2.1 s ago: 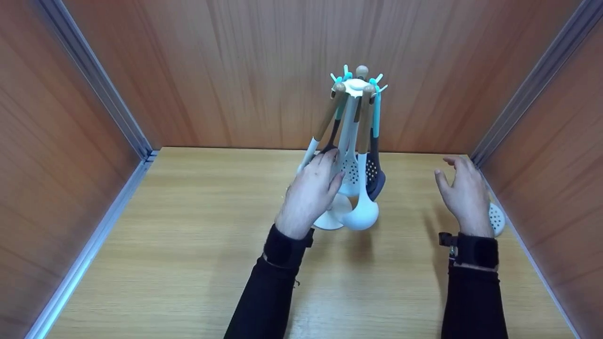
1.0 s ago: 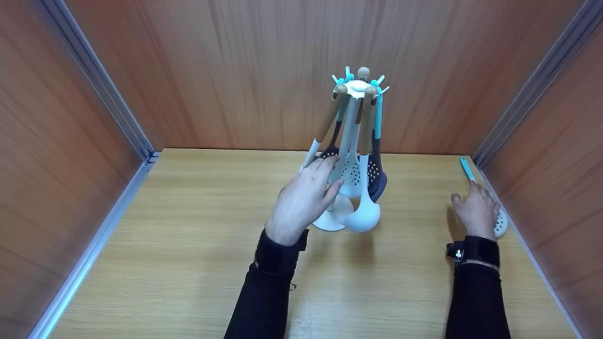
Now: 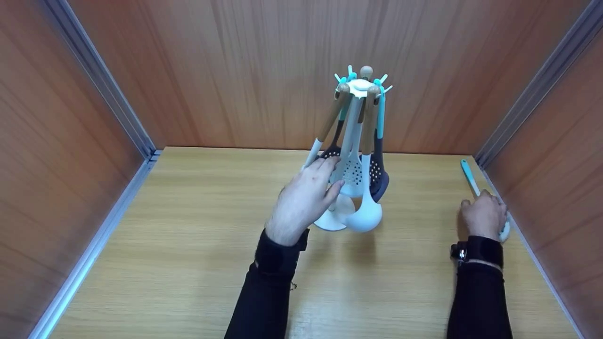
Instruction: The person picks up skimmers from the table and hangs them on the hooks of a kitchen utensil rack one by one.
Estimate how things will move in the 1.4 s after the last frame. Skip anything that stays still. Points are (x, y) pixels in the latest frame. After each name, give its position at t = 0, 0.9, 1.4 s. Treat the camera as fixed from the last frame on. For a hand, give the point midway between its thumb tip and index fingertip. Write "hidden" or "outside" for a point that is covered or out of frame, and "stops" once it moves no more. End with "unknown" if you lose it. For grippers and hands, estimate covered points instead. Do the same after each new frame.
white skimmer with turquoise handle: (479, 193) (468, 200) (468, 185)

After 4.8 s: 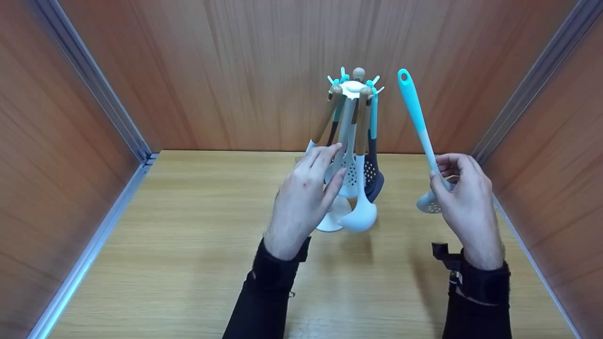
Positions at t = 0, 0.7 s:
white skimmer with turquoise handle: (429, 151) (416, 155)
right hand: (431, 167) (419, 173)

